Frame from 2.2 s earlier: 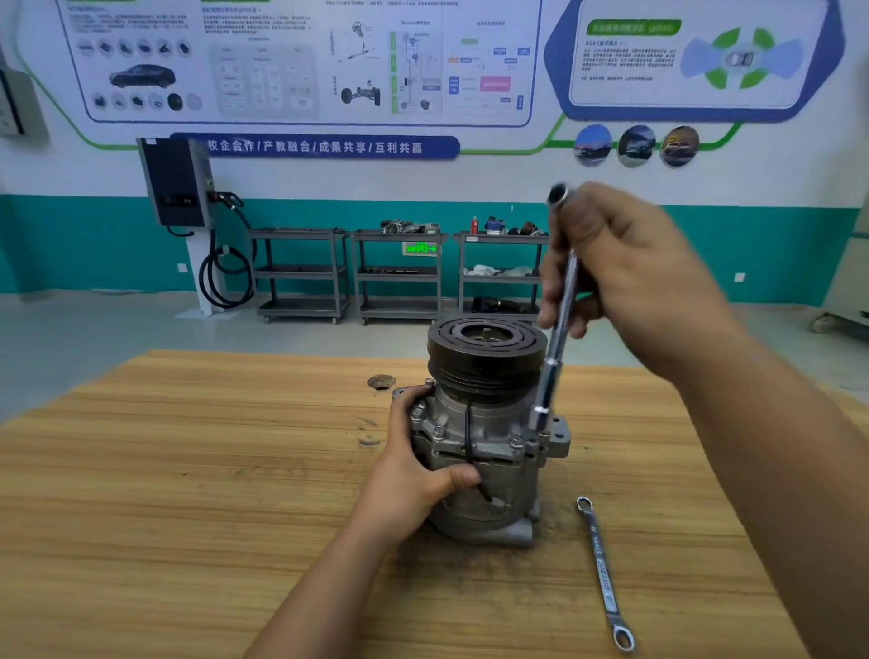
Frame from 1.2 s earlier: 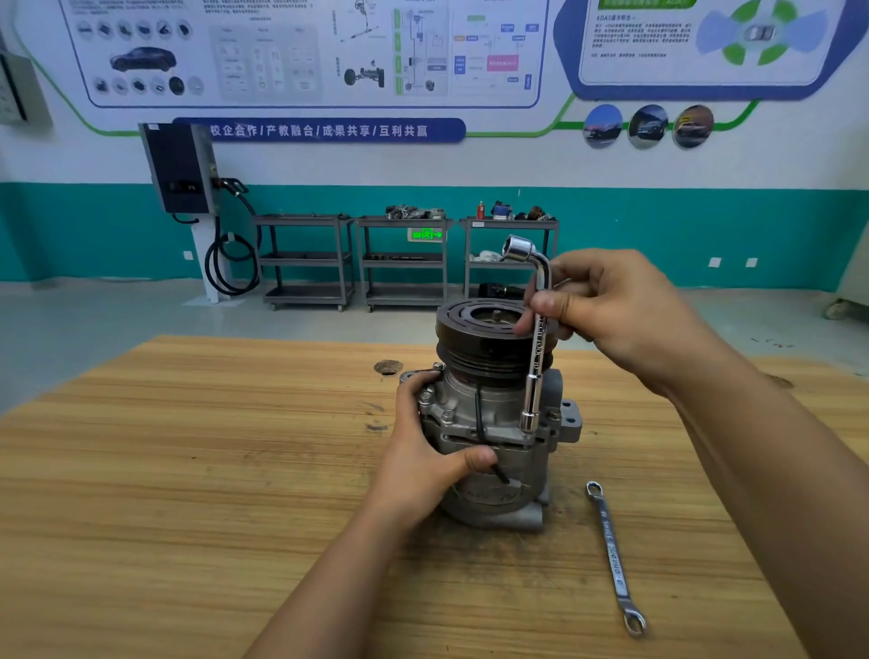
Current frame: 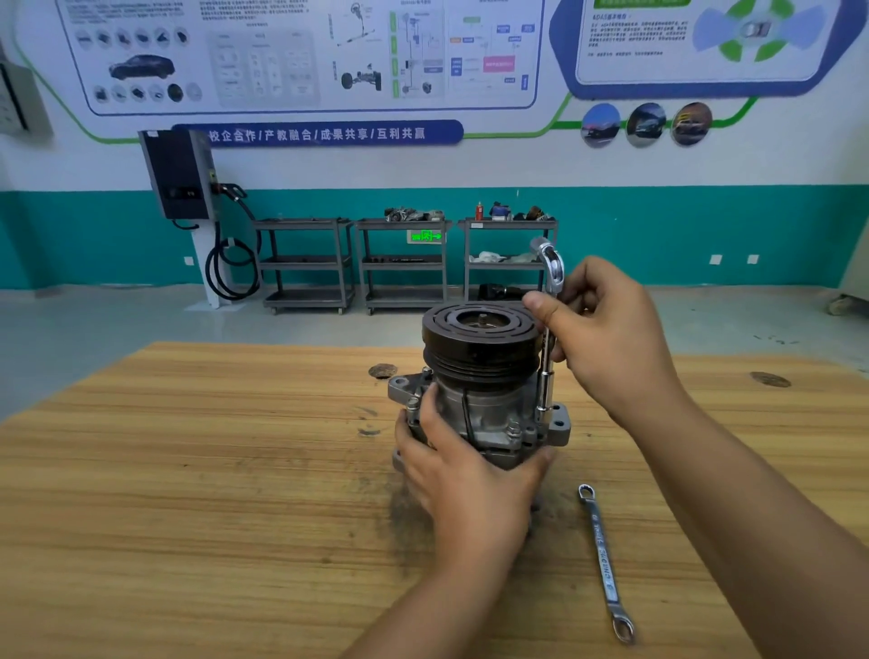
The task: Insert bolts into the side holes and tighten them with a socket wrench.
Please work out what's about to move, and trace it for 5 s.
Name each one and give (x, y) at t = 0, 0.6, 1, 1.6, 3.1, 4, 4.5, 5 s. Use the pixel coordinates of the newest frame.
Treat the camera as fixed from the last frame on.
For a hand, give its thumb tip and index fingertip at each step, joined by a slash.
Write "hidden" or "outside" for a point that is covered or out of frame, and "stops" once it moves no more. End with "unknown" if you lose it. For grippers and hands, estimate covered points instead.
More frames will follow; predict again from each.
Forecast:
chrome L-shaped socket wrench: (549, 337) (571, 322) (549, 342) (535, 347) (532, 356) (565, 339) (554, 343) (551, 339)
left hand: (560, 451)/(440, 378) (450, 489)/(437, 382) (469, 498)/(418, 352) (548, 482)/(424, 373) (460, 475)/(443, 377) (454, 463)/(444, 373) (445, 459)/(443, 374) (445, 457)/(443, 376)
right hand: (525, 289)/(559, 303) (577, 275)/(566, 289) (541, 299)/(536, 313) (514, 316)/(525, 323) (526, 328)/(513, 328) (562, 300)/(547, 308) (548, 308)/(535, 319) (546, 303)/(532, 313)

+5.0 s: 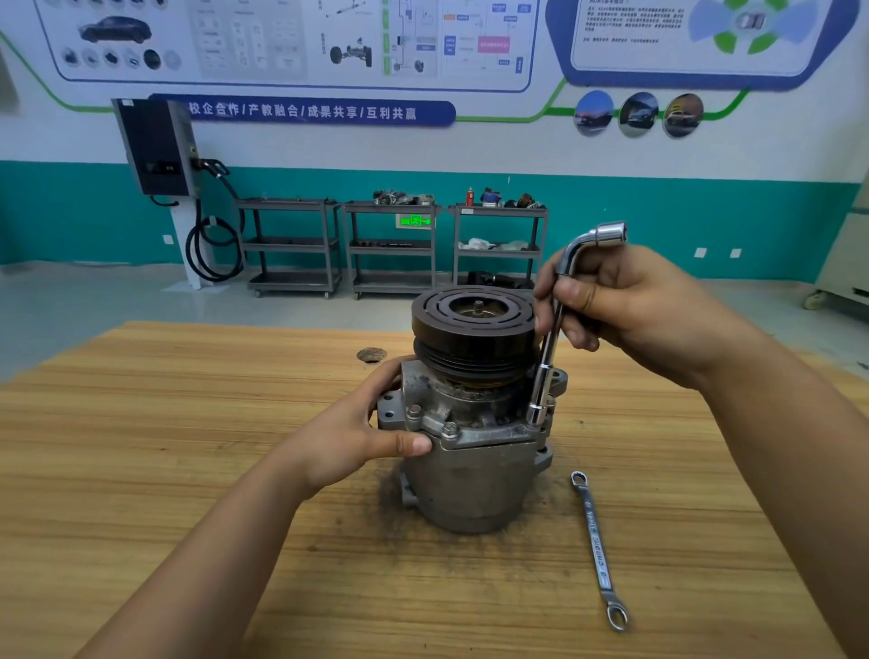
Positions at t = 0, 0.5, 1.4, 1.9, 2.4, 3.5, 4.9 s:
gray metal compressor with black pulley: (471, 409) (476, 409) (468, 407) (466, 400) (467, 398) (497, 401) (487, 402)
chrome L-shaped socket wrench: (554, 321) (569, 311) (553, 324) (484, 330) (574, 298) (537, 269) (635, 542)
left hand: (439, 443)/(438, 359) (499, 464)/(420, 340) (455, 459)/(421, 340) (483, 433)/(399, 353) (493, 437)/(396, 347) (487, 439)/(428, 344) (425, 393)/(427, 361)
right hand: (550, 283)/(535, 293) (566, 270)/(560, 269) (539, 288)/(541, 291) (454, 295)/(466, 295) (575, 259)/(560, 272) (516, 231)/(517, 235) (608, 468)/(615, 485)

